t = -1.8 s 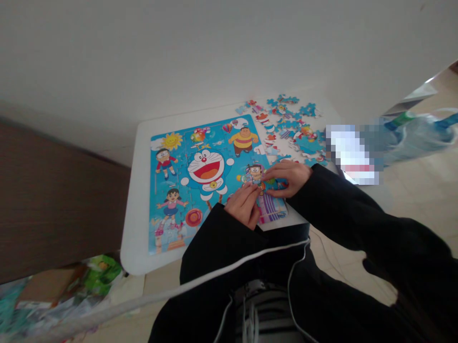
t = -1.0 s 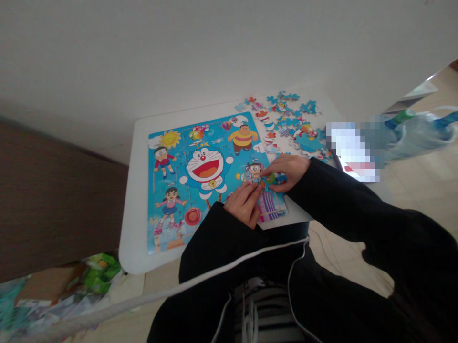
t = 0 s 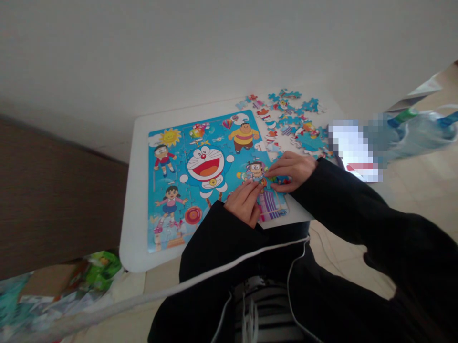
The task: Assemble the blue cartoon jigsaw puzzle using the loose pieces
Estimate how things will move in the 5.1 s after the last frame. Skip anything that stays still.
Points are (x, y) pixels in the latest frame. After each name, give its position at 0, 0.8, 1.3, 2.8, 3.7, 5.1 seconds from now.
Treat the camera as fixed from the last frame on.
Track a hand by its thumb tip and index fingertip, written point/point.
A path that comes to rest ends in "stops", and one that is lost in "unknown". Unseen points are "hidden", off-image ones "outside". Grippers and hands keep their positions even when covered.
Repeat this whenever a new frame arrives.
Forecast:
blue jigsaw piece: hidden hidden hidden hidden (331, 174) (319, 165)
left hand: (254, 201)/(263, 186) (253, 201)/(262, 187) (254, 203)/(263, 185) (260, 201)/(266, 187) (262, 222)/(257, 199) (262, 222)/(260, 199)
right hand: (269, 182)/(263, 178) (266, 187)/(258, 178) (268, 184)/(268, 183) (290, 185)/(280, 181) (292, 194)/(284, 182) (326, 160)/(317, 156)

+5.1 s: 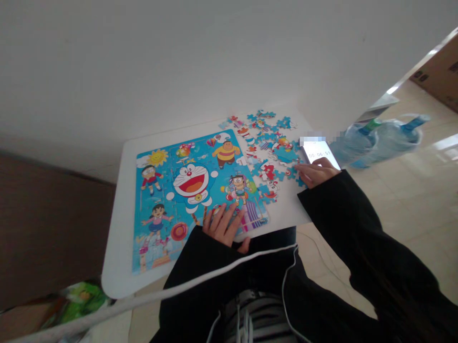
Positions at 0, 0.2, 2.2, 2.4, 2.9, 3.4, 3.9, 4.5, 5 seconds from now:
blue jigsaw piece: (295, 174) (295, 174) hidden (232, 201) (229, 221) (224, 218) (226, 204) (225, 203) (217, 201)
left hand: (247, 233)/(244, 211) (246, 233)/(243, 211) (205, 271)/(203, 254) (200, 278)/(198, 261) (213, 262)/(212, 247) (220, 240)/(222, 227) (231, 214)/(225, 197) (230, 212)/(226, 196) (220, 208)/(218, 197)

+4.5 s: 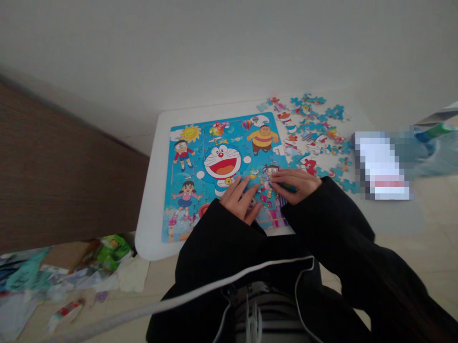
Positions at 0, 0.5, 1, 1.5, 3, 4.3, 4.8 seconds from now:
blue jigsaw piece: (258, 191) (251, 188) (245, 192) (245, 192) (255, 186) (257, 182) (248, 178)
left hand: (261, 202)/(258, 185) (251, 196)/(249, 184) (246, 197)/(245, 190) (243, 197)/(244, 190) (242, 193)/(257, 188) (258, 190)/(254, 168) (247, 181)/(243, 170)

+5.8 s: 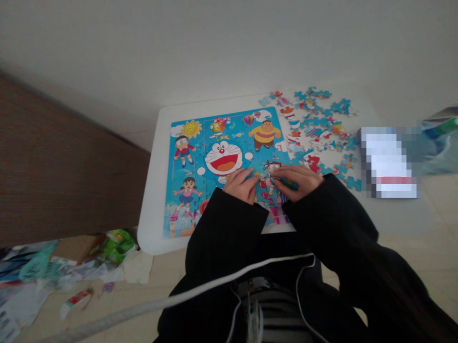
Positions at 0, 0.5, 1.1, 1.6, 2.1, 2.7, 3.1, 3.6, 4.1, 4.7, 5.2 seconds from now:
left hand: (253, 181)/(260, 176) (255, 182)/(260, 177) (255, 181)/(251, 161) (246, 183)/(242, 167) (248, 182)/(247, 167) (249, 176)/(248, 164) (249, 177)/(248, 165) (248, 179)/(251, 169) (248, 175)/(254, 165) (249, 173)/(257, 168) (249, 174)/(255, 169)

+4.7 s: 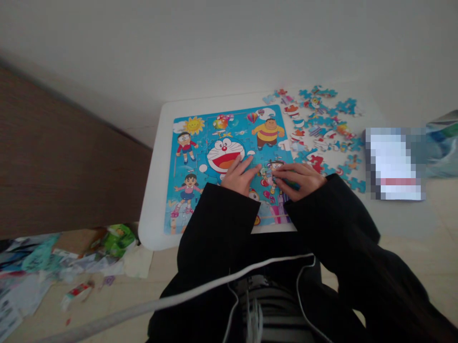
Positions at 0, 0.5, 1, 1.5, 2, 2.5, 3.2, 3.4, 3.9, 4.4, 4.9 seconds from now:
right hand: (277, 178)/(272, 174) (276, 178)/(272, 173) (273, 177)/(268, 169) (273, 178)/(268, 169) (275, 177)/(269, 171) (273, 177)/(268, 169) (269, 179)/(263, 169) (269, 179)/(263, 169) (273, 177)/(267, 169) stops

